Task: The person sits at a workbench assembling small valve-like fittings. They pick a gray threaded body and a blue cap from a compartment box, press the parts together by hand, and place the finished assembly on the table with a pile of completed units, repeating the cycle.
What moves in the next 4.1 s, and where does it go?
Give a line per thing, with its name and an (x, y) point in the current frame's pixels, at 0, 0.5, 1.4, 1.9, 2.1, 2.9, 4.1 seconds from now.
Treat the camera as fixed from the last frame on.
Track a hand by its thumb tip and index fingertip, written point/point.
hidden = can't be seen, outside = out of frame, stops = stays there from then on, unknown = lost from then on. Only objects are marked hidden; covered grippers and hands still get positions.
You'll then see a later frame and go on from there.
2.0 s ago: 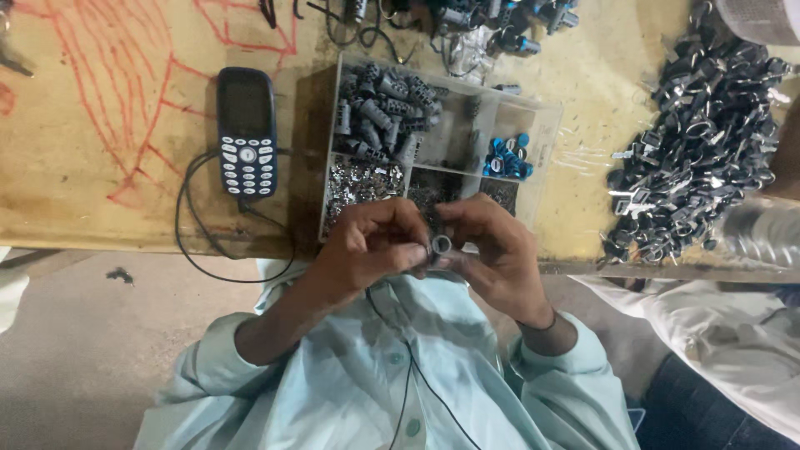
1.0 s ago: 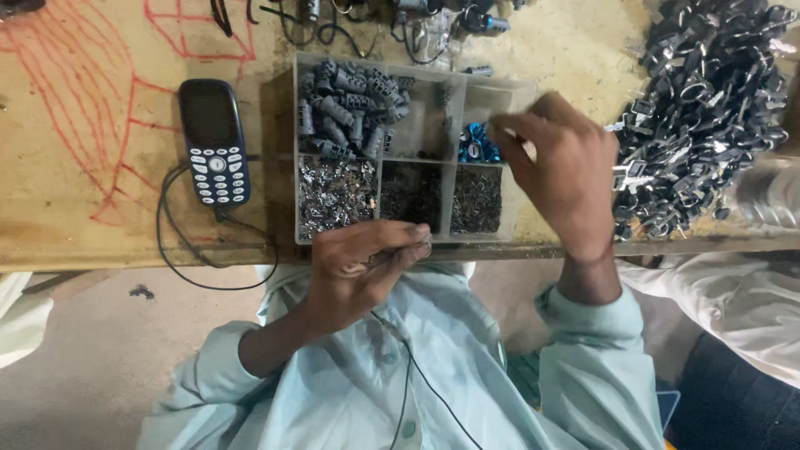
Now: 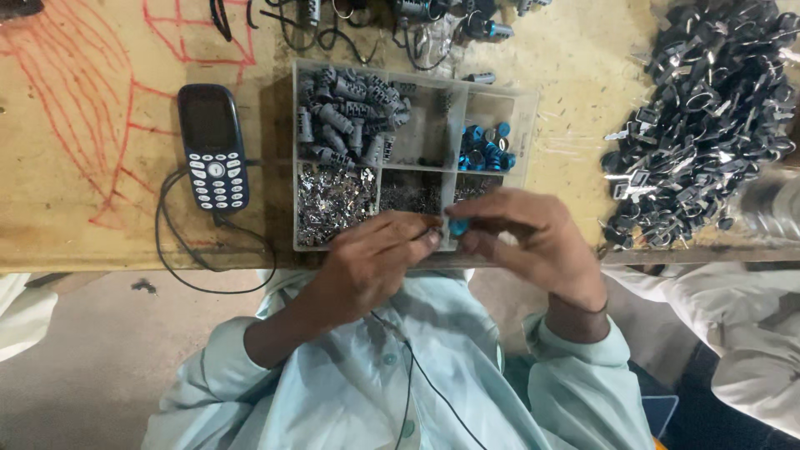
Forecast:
gray slotted cylinder body: hidden hidden (436, 273) (433, 235) (464, 223) (618, 161) (556, 155)
blue cap: (458, 228) (454, 243) (447, 273) (443, 232) (449, 241) hidden (554, 165)
black-headed keys on a ring: hidden hidden hidden (679, 180) (468, 239) (604, 177) (541, 180)
left hand: (415, 259)/(429, 242) (429, 266)/(434, 256) (437, 277)/(447, 255) (432, 240)/(451, 216) (424, 255)/(456, 226) (425, 261)/(422, 219) (413, 243)/(417, 233)
right hand: (477, 235)/(463, 207) (469, 252)/(455, 241) (528, 201)/(524, 182) (688, 153)/(674, 157) (506, 240)/(498, 219) (592, 182)/(644, 140) (441, 236)/(442, 233)

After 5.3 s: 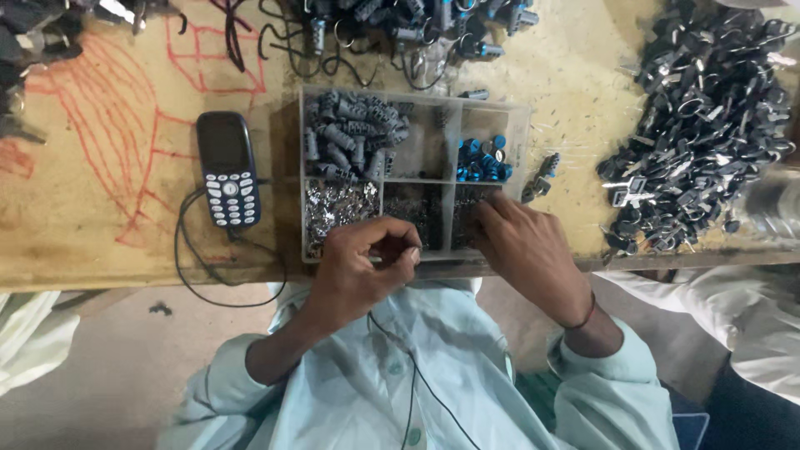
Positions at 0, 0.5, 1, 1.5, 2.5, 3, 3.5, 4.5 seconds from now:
gray slotted cylinder body: hidden hidden hidden hidden hidden (438, 152) (436, 250) (426, 263)
left hand: (414, 256)/(413, 246) (421, 261)/(418, 250) (434, 263)/(439, 257) (434, 263)/(440, 254) (407, 261)/(411, 255) (407, 256)/(411, 250) (421, 259)/(414, 255) (422, 264)/(424, 256)
right hand: (474, 236)/(482, 223) (488, 225)/(486, 215) (446, 270)/(452, 260) (449, 268)/(455, 257) (406, 134)/(405, 116) (439, 168)/(438, 149) (451, 243)/(433, 229) (485, 138)/(490, 136)

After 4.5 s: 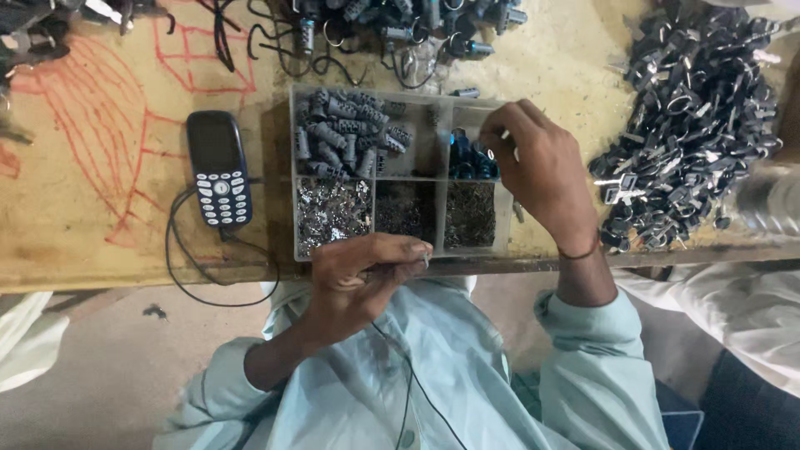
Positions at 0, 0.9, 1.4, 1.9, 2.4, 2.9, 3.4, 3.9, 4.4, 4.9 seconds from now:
gray slotted cylinder body: (543, 160) (543, 160) (543, 160) (543, 160) (543, 160) (534, 207) (415, 218) (455, 299) hidden hidden
blue cap: (541, 170) (541, 170) (541, 170) (541, 170) (541, 170) (547, 205) (422, 224) hidden hidden hidden
black-headed keys on a ring: (529, 186) (529, 186) (529, 186) (529, 186) (529, 186) (551, 228) (442, 246) (440, 273) hidden hidden
gray slotted cylinder body: (419, 260) (421, 243) (424, 253) (427, 264) (431, 275) (438, 266) (418, 257) (410, 244) hidden hidden
blue cap: hidden hidden (450, 241) (442, 246) (444, 273) (450, 262) (432, 252) (413, 241) hidden hidden
left hand: (414, 261)/(416, 253) (419, 249)/(421, 240) (415, 262)/(434, 240) (425, 273)/(424, 261) (434, 283)/(447, 255) (433, 269)/(452, 245) (430, 264)/(432, 244) (418, 284)/(416, 266) (351, 248)/(346, 229) (342, 240)/(329, 239)
right hand: (477, 136)/(481, 133) (488, 146)/(480, 129) (462, 250)/(451, 230) (455, 252)/(463, 243) (485, 248)/(490, 220) (537, 217)/(553, 209) (427, 289)/(461, 232) (445, 316)/(446, 269) (485, 191)/(478, 181) (414, 240)/(414, 226)

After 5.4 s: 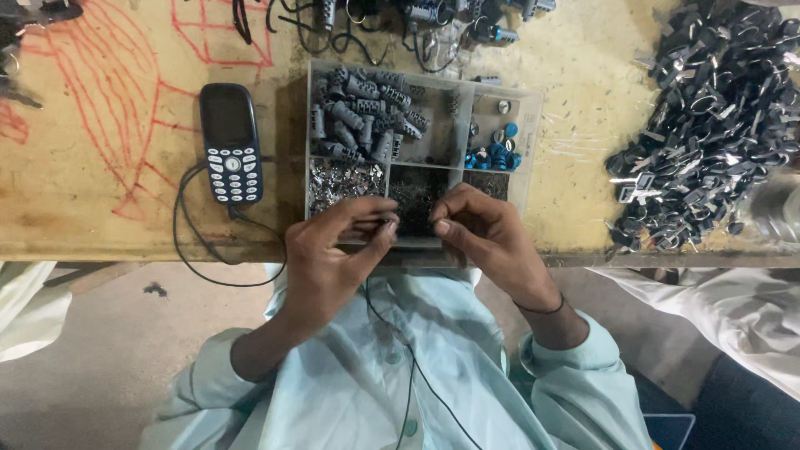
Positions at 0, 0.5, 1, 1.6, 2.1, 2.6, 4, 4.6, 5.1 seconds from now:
gray slotted cylinder body: hidden hidden hidden hidden hidden hidden hidden (430, 216) (429, 234)
left hand: (386, 229)/(387, 215) (413, 225)/(420, 201) (423, 235)/(435, 216) (404, 215)/(403, 202) (420, 233)/(426, 216) (416, 234)/(418, 226) (421, 264)/(426, 255) (409, 249)/(413, 241) (423, 243)/(418, 241)
right hand: (441, 227)/(440, 223) (449, 226)/(440, 227) (447, 227)/(432, 233) (443, 215)/(444, 215) (442, 226)/(429, 233) (453, 230)/(458, 222) (442, 261)/(446, 248) (453, 214)/(452, 193) (453, 232)/(442, 218)

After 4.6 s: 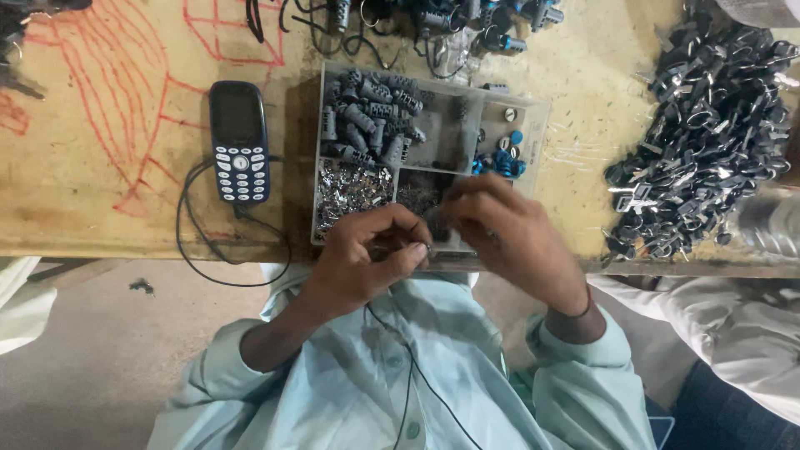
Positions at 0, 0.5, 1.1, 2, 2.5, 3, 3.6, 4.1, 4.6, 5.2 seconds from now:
gray slotted cylinder body: (438, 221) (434, 239) (443, 249) (467, 227) (480, 215) (457, 193) (448, 198) (457, 215) (456, 210) (495, 192)
blue cap: hidden hidden hidden (473, 215) (492, 215) (469, 193) (462, 198) (470, 216) (468, 209) (504, 195)
black-headed keys on a ring: hidden hidden hidden hidden hidden hidden (596, 151) (618, 155) (610, 190) (473, 234)
left hand: (416, 254)/(420, 245) (431, 248)/(425, 246) (443, 259)/(444, 238) (452, 246)/(467, 230) (470, 238)/(486, 217) (462, 215)/(469, 190) (458, 220)/(464, 195) (465, 236)/(475, 212) (461, 232)/(470, 205) (464, 256)/(471, 223)
right hand: (461, 220)/(461, 200) (459, 238)/(451, 224) (447, 252)/(452, 225) (477, 223)/(478, 210) (603, 109)/(604, 116) (636, 120)/(637, 114) (603, 153)/(601, 140) (624, 147)/(633, 137) (602, 186)/(585, 177) (495, 248)/(487, 199)

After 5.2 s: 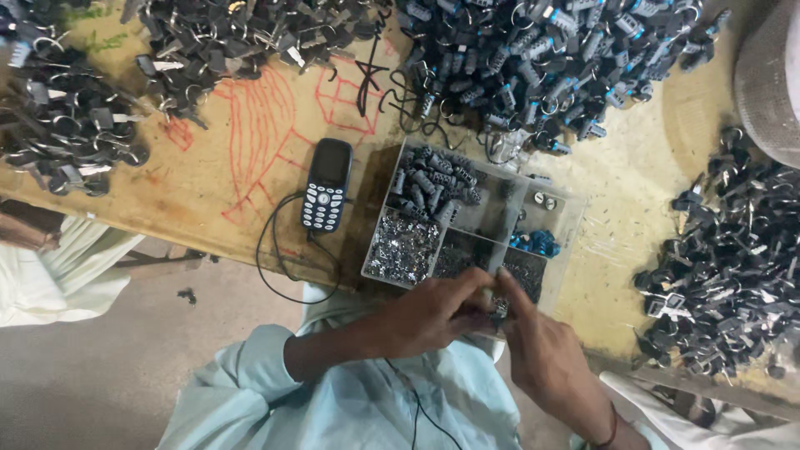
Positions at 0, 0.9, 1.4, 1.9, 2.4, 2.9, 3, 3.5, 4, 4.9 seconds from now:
gray slotted cylinder body: (524, 273) (584, 258) stops
blue cap: (532, 278) (589, 269) stops
black-headed keys on a ring: (498, 309) (596, 294) stops
left hand: (485, 324)/(496, 293) (407, 266)/(400, 262) (404, 265)/(397, 255) (442, 284)/(454, 274) (461, 299)/(471, 291) (456, 314)/(460, 309) (454, 313)/(462, 305) (452, 303)/(456, 299) (460, 307)/(462, 298) (471, 318)/(473, 307)
right hand: (518, 326)/(515, 277) (456, 285)/(462, 273) (473, 281)/(476, 269) (480, 294)/(479, 291) (478, 308)/(474, 304) (465, 309)/(476, 279) (469, 312)/(471, 288) (513, 302)/(521, 292) (530, 300)/(536, 294) (486, 326)/(490, 318)

